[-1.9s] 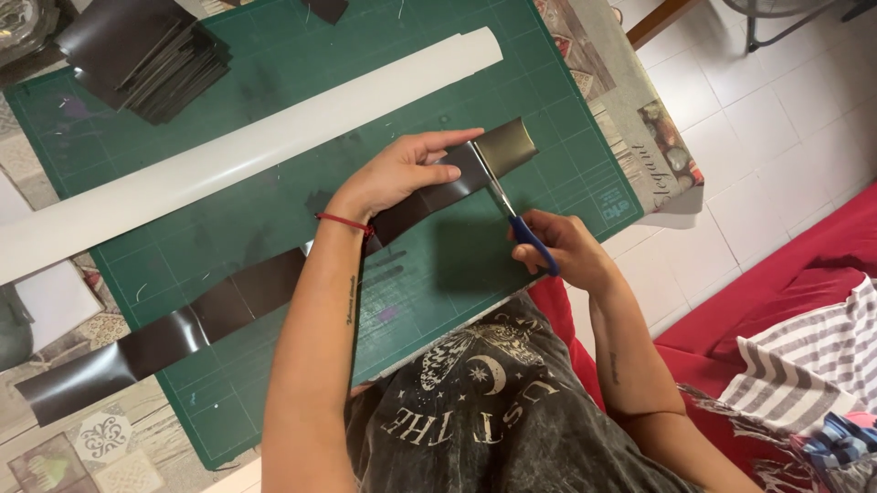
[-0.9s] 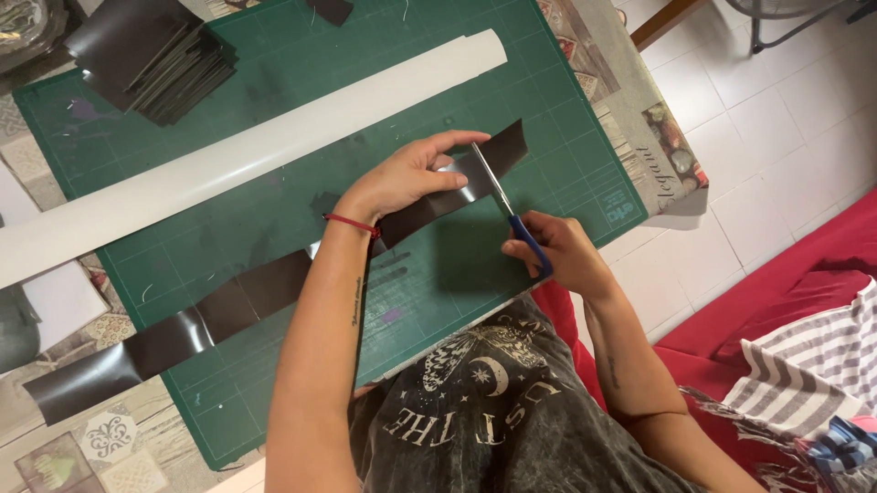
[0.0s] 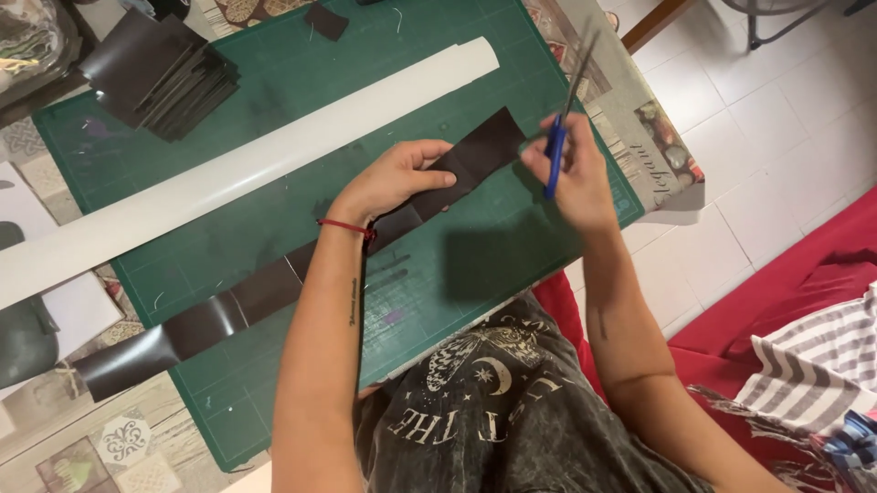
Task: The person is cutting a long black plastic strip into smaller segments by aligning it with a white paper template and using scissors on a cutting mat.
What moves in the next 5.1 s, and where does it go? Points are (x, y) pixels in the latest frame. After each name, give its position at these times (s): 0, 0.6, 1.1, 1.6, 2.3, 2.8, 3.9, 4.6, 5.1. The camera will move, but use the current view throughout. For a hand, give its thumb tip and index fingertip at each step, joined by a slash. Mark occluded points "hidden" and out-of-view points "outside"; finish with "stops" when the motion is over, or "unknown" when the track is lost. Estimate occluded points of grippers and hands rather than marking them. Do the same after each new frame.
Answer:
blue-handled scissors: (562, 120) (514, 223) (499, 211) (500, 212) (505, 219) (515, 198) (561, 196) (517, 198) (515, 198)
creased glossy black strip: (302, 263) (304, 267) (305, 266) (304, 266) (305, 267) (286, 280) (381, 232) stops
left hand: (458, 182)/(470, 163) (453, 180)/(464, 146) (455, 177)/(470, 142) (460, 180)/(478, 140) (453, 182)/(469, 144) (455, 185)/(468, 134) (464, 179)/(469, 154) (467, 182)/(470, 150) (465, 178)/(471, 147)
right hand: (519, 157)/(544, 128) (508, 264)/(514, 246) (500, 247)/(499, 241) (497, 248)/(500, 245) (498, 251)/(501, 250) (497, 233)/(502, 225) (543, 232)/(553, 212) (507, 231)/(517, 229) (508, 233)/(517, 233)

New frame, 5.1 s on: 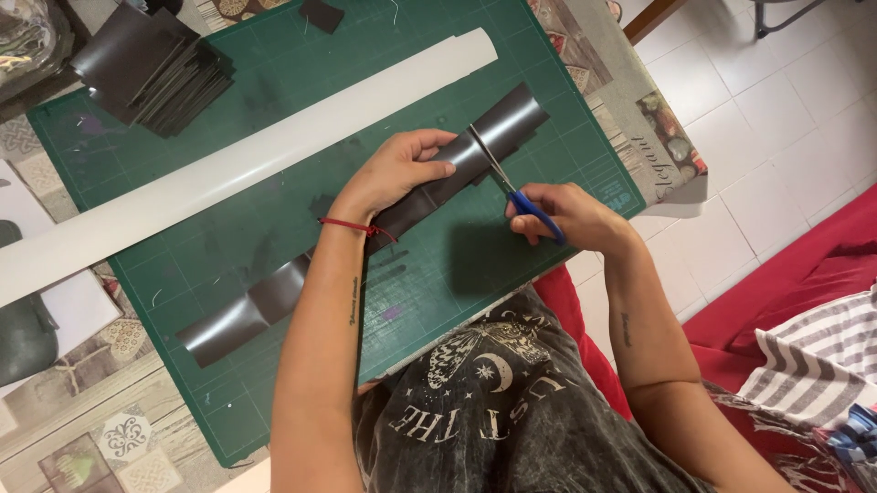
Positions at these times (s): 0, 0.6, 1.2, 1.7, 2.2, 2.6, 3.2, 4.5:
blue-handled scissors: (513, 192) (514, 196) (512, 194) (507, 128) (552, 146) (522, 221) (508, 201) (506, 198)
creased glossy black strip: (377, 227) (377, 230) (379, 229) (375, 234) (394, 216) (399, 216) (403, 221) (388, 242)
left hand: (462, 172)/(468, 140) (454, 170)/(467, 150) (462, 174)/(469, 152) (460, 172)/(470, 147) (452, 170)/(459, 153) (459, 167)/(465, 161) (468, 175)/(475, 169) (452, 165)/(457, 179)
right hand: (506, 227)/(515, 227) (509, 229)/(515, 231) (506, 227)/(512, 230) (481, 172)/(492, 134) (523, 178)/(532, 163) (515, 261)/(524, 250) (502, 239)/(510, 232) (501, 230)/(512, 233)

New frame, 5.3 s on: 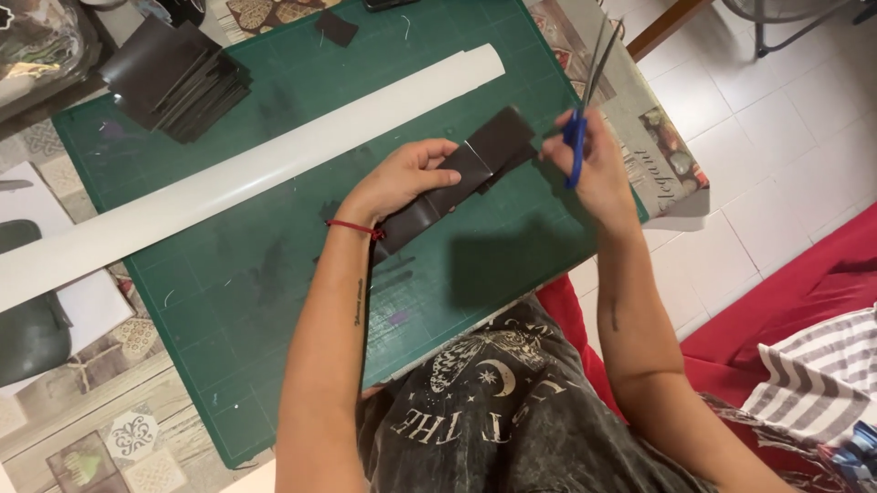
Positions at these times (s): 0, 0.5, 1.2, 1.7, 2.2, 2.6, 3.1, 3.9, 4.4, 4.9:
blue-handled scissors: (581, 114) (535, 228) (516, 212) (514, 211) (517, 215) (514, 214) (519, 153) (571, 190) (527, 214) (524, 209)
creased glossy black strip: (425, 210) (426, 212) (429, 211) (429, 211) (429, 211) (411, 229) (413, 223) (466, 173) (473, 177) (472, 178)
left hand: (463, 181)/(472, 163) (460, 179)/(469, 142) (462, 180)/(478, 138) (462, 182)/(479, 141) (465, 186)/(484, 143) (461, 194)/(470, 139) (462, 188)/(467, 131) (469, 182)/(475, 152) (475, 189)/(483, 155) (462, 185)/(478, 142)
right hand: (539, 146)/(554, 124) (524, 263)/(531, 256) (507, 246)/(514, 243) (506, 245)/(513, 244) (510, 246)/(513, 247) (508, 243)/(515, 247) (489, 191)/(501, 159) (544, 220)/(552, 202) (516, 249)/(525, 241) (514, 243)/(523, 238)

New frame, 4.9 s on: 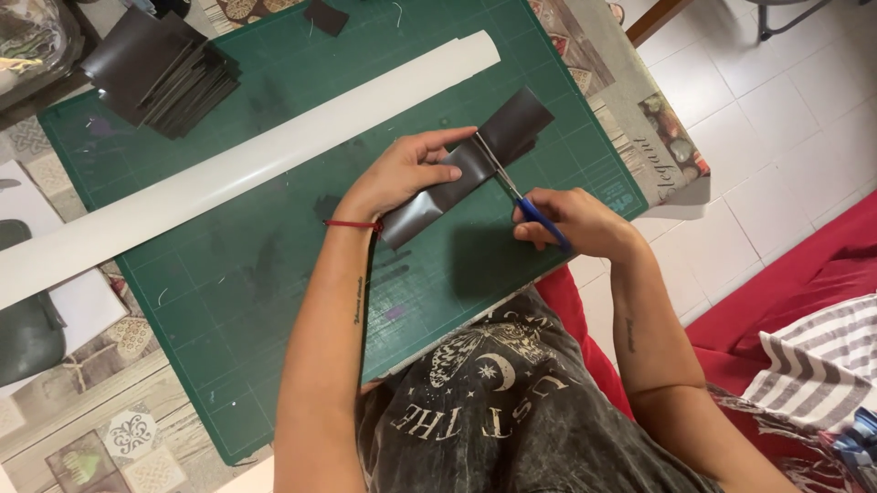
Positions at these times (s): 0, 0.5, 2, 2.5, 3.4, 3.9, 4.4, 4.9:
blue-handled scissors: (519, 199) (519, 197) (521, 205) (529, 168) (549, 217) (509, 198) (512, 201) (513, 205)
creased glossy black strip: (466, 168) (467, 167) (444, 200) (439, 201) (475, 141) (486, 147) stops
left hand: (456, 175)/(472, 131) (457, 174)/(472, 129) (457, 182)/(463, 147) (459, 183)/(465, 142) (456, 162)/(461, 149) (469, 167)/(472, 161) (468, 154)/(470, 170) (468, 156)/(474, 170)
right hand: (510, 234)/(519, 228) (510, 233)/(518, 227) (513, 235)/(516, 235) (507, 205)/(513, 187) (535, 252)/(545, 240) (499, 235)/(508, 230) (504, 235)/(510, 233) (506, 237)/(508, 238)

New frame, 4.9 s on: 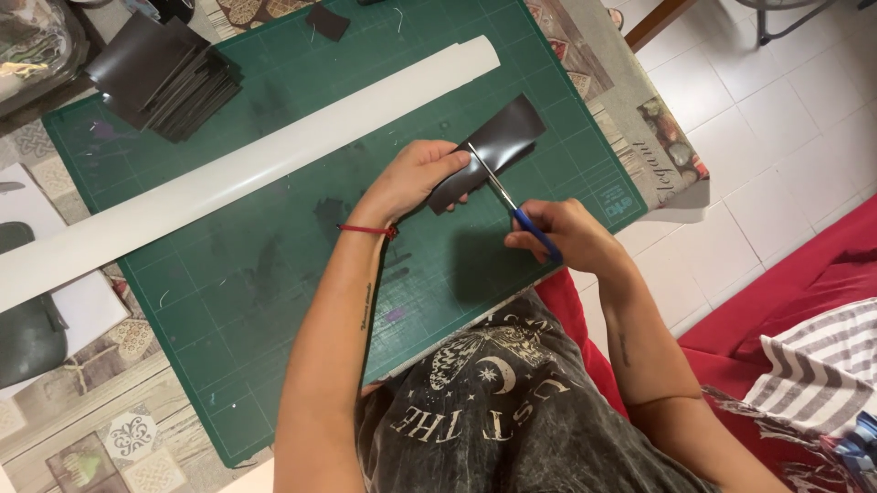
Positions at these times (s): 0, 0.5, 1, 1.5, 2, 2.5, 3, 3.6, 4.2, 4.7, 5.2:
blue-handled scissors: (515, 208) (508, 205) (565, 130) (559, 136) (567, 138) (533, 199) (494, 189) (532, 150) (527, 147) (518, 152) (558, 131)
creased glossy black strip: (485, 155) (456, 189) (468, 153) hidden hidden hidden hidden hidden hidden hidden hidden
small stack of cut black pieces: (504, 147) (504, 147) (504, 147) (510, 152) (470, 138) (488, 144) (468, 156) (311, 93) (140, 28) hidden hidden
long white-backed black strip: (249, 166) (249, 166) (249, 166) (249, 166) (249, 166) (249, 166) (249, 166) (249, 166) (249, 166) (236, 170) (236, 185)
left hand: (470, 159)/(476, 174) (472, 170)/(472, 184) (463, 136)/(458, 144) (499, 169)/(477, 142) (460, 139)/(456, 128) (470, 151)/(470, 139) (453, 158)/(455, 153) (309, 106)/(308, 94) (149, 48)/(123, 29) (308, 168)/(283, 128) (294, 166)/(287, 162)
right hand: (509, 241)/(510, 241) (501, 235)/(512, 237) (540, 153)/(544, 151) (537, 163)/(542, 155) (543, 158)/(546, 152) (484, 216)/(523, 153) (456, 229)/(472, 144) (491, 180)/(505, 137) (486, 180)/(496, 140) (482, 181)/(501, 142) (534, 170)/(568, 125)

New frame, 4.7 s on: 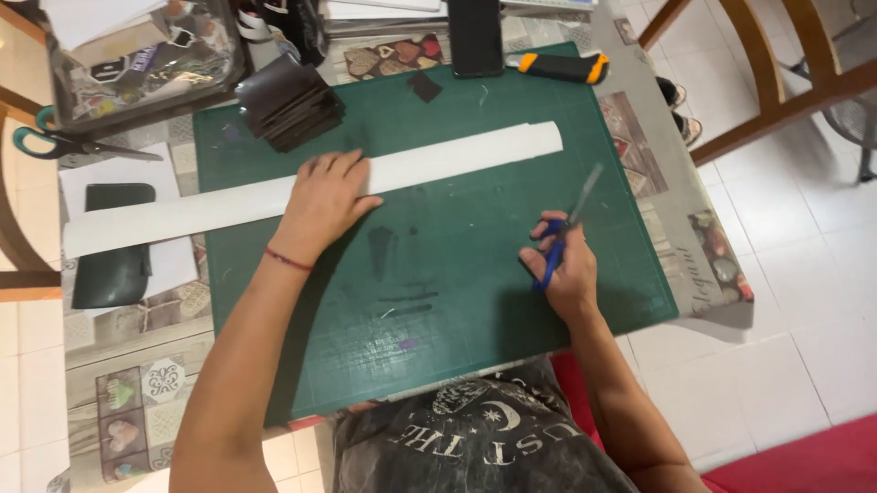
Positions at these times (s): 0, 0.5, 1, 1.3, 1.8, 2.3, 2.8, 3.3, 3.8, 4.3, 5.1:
blue-handled scissors: (563, 231) (606, 221) (631, 215) stops
long white-backed black strip: (318, 189) (314, 195) (318, 190) (341, 192) (420, 236) (519, 172) (429, 219) (424, 220) (454, 188) (455, 196) (459, 199)
left hand: (376, 201)/(366, 164) (365, 196)/(360, 191) (363, 187)/(368, 182) (381, 176)/(393, 166) (450, 220)/(459, 202) (342, 241)/(349, 229) (371, 216)/(387, 206) (375, 229)/(388, 228) (357, 199)/(348, 175) (374, 202)/(362, 204) (378, 208)/(382, 193)
right hand: (522, 250)/(548, 219) (574, 252)/(617, 220) (624, 257)/(660, 211) (561, 271)/(556, 256) (485, 209)/(474, 189) (615, 111)/(617, 88) (443, 195)/(408, 181) (417, 248)/(410, 178) (471, 188)/(475, 182) (451, 198)/(456, 181) (453, 195)/(462, 190)

